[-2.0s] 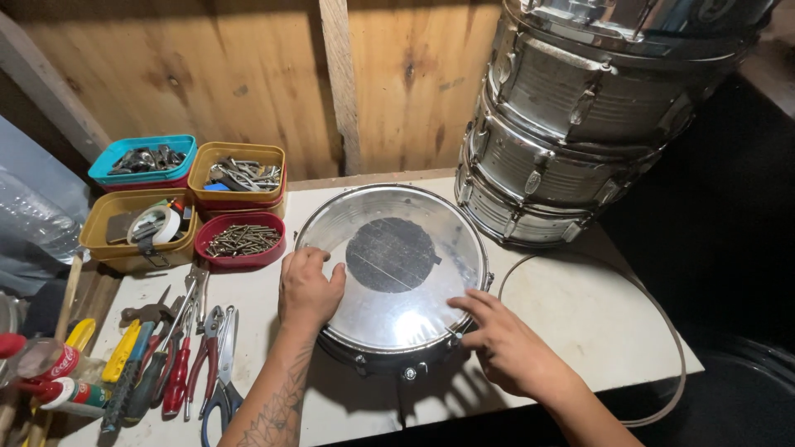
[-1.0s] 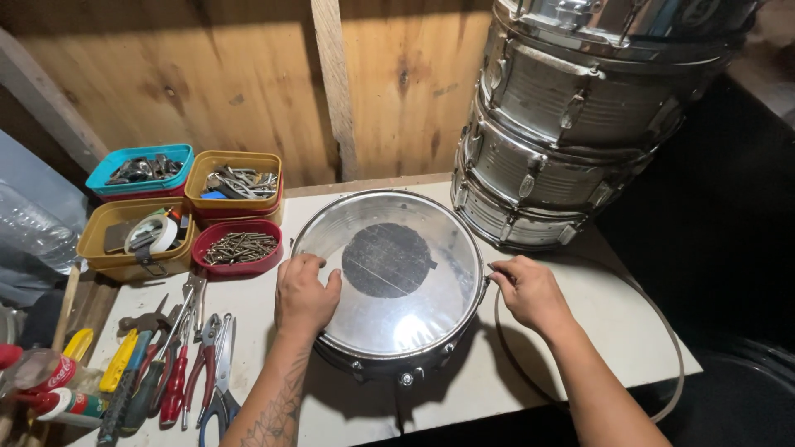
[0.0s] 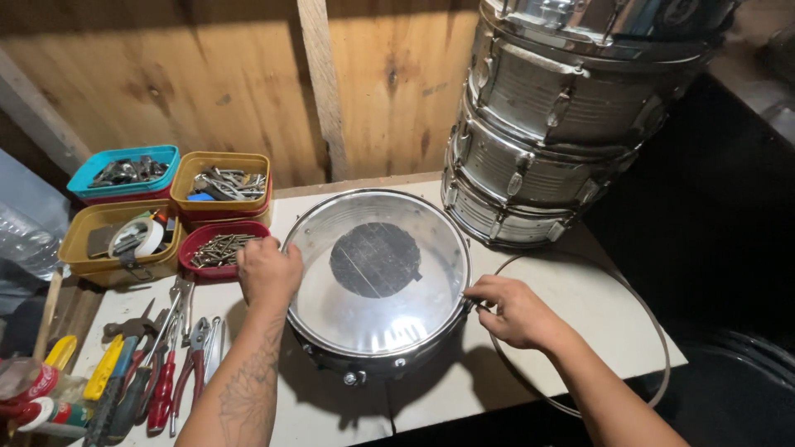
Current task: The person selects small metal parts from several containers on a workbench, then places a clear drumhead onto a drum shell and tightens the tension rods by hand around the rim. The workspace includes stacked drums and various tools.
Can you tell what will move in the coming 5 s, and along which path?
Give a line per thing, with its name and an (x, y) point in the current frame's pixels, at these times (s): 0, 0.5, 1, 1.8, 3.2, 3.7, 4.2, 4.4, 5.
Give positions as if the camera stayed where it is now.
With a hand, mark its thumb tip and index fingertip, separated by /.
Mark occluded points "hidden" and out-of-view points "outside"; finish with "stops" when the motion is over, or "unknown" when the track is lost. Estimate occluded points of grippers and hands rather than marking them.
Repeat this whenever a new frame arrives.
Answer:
left hand: (291, 246)/(277, 249) (299, 240)/(283, 247) (324, 266)/(295, 253) (332, 270)/(306, 259) stops
right hand: (478, 309)/(463, 295) (479, 308)/(476, 309) (459, 303)/(496, 314) (470, 314)/(479, 315) (453, 301)/(492, 313) (473, 313)/(464, 298) (484, 308)/(466, 293) (468, 312)/(482, 297) (490, 304)/(461, 312)

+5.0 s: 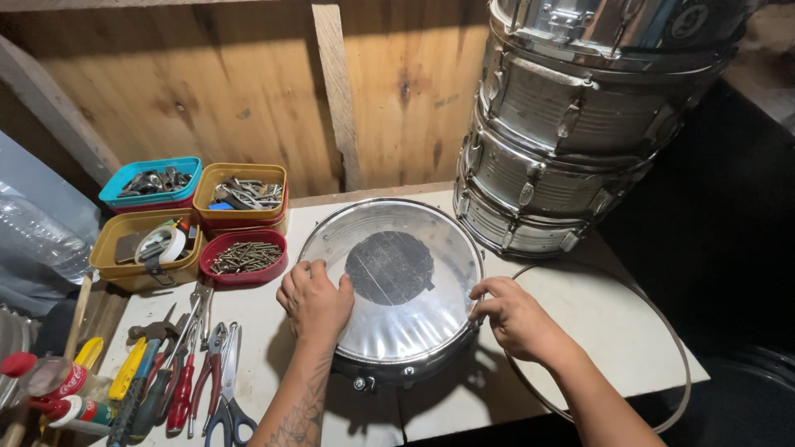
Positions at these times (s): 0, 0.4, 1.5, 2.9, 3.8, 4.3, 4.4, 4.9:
black drum with clear head: (390, 283) (391, 283) (390, 282) (390, 283) (388, 284) (384, 303) stops
small metal drum key: (479, 309) (485, 310) (498, 272) (496, 252) (485, 248) (485, 274) (485, 279) (485, 310)
left hand: (345, 278)/(323, 267) (346, 279)/(323, 267) (345, 281)/(323, 267) (345, 281)/(324, 268) (351, 283)/(327, 267) (326, 264)/(306, 248) (320, 261)/(302, 247) (304, 255)/(289, 248)
right hand: (501, 314)/(472, 321) (488, 309)/(494, 297) (511, 280)/(494, 268) (501, 254)/(500, 245) (490, 253)/(484, 241) (492, 309)/(482, 315) (494, 307)/(485, 314) (478, 319)/(489, 313)

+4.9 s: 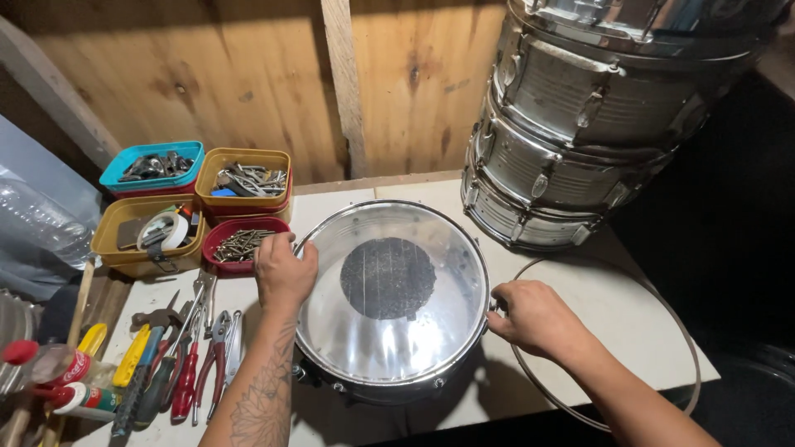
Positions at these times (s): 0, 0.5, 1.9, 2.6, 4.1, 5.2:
black drum with clear head: (390, 296) (389, 297) (390, 294) (390, 294) (392, 293) (414, 290)
small metal drum key: (494, 305) hidden (494, 300) (492, 300) (491, 246) hidden
left hand: (310, 245)/(294, 238) (311, 247)/(293, 240) (312, 248)/(294, 240) (313, 247)/(295, 240) (314, 337)/(286, 310) (270, 268)/(272, 267)
right hand: (488, 315)/(498, 308) (499, 308)/(493, 317) (509, 312)/(504, 324) (494, 299)/(487, 291) (492, 250)/(491, 243) (520, 332)/(525, 344)

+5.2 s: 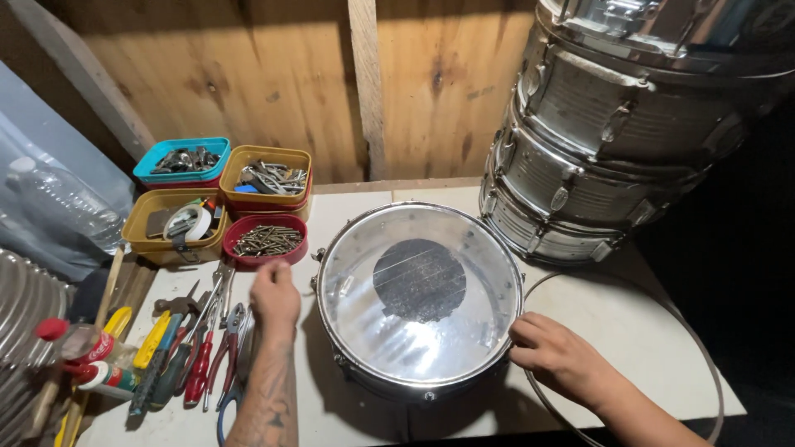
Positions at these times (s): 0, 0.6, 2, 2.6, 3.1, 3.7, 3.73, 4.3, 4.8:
black drum with clear head: (420, 297) (420, 299) (391, 293) stops
small metal drum key: hidden (522, 349) hidden hidden hidden hidden hidden (468, 363) (482, 337)
left hand: (282, 265)/(284, 264) (325, 306)/(318, 298) (365, 304)/(353, 284) stops
right hand: (525, 348)/(530, 360) (515, 361)/(518, 329) (474, 372)/(448, 356) (473, 381)/(450, 361) (469, 385)/(447, 362) (484, 380)/(451, 353) (482, 381)/(457, 361) (479, 380)/(470, 369) (476, 389)/(456, 386)

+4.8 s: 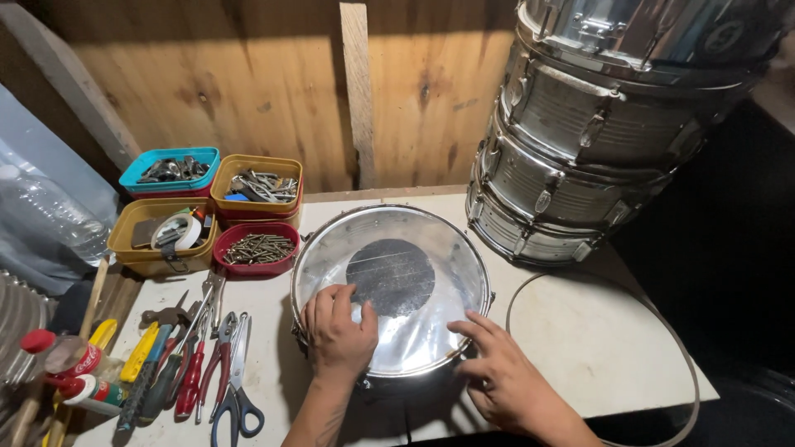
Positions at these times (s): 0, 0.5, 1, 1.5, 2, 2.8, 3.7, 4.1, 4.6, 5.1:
small metal drum key: (478, 332) (489, 311) (498, 291) (500, 287) (499, 283) (498, 291) (500, 287) (497, 291) stops
right hand: (474, 383)/(455, 380) (473, 381)/(452, 364) (514, 298)/(496, 280) (498, 292)/(501, 282) (492, 285)/(500, 280) (493, 284)/(502, 292) (506, 294)/(502, 281) (521, 306)/(497, 280) (487, 290)/(505, 296) (513, 304)/(489, 287)

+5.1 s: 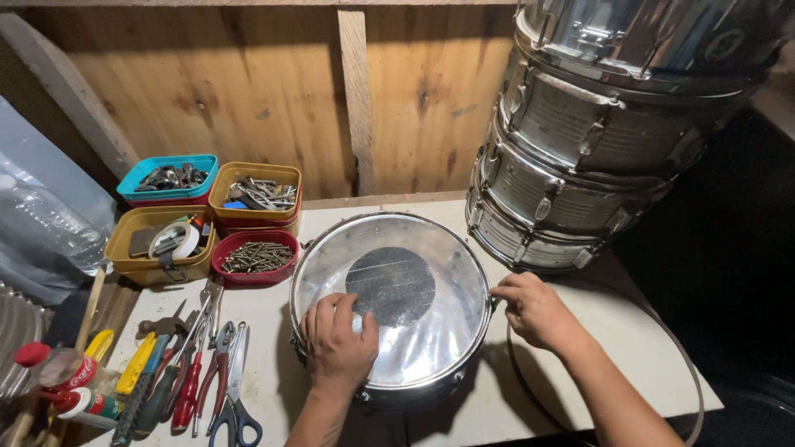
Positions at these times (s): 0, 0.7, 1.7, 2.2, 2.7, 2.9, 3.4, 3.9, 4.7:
small metal drum key: (496, 299) (490, 350) (485, 356) hidden hidden hidden (489, 346) (495, 348) (506, 281)
left hand: (366, 316)/(354, 298) (335, 265)/(317, 254) (333, 263)/(313, 258) (333, 264)/(313, 257) (333, 263)/(313, 258) (332, 263)/(313, 258) (332, 263)/(313, 257) (330, 260)/(311, 258) (342, 364)/(304, 350)
right hand: (514, 311)/(489, 294) (485, 362)/(488, 341) (483, 366)/(487, 357) (493, 376)/(473, 361) (510, 367)/(479, 340) (500, 379)/(470, 355) (501, 361)/(487, 326) (517, 368)/(505, 341) (511, 282)/(509, 274)

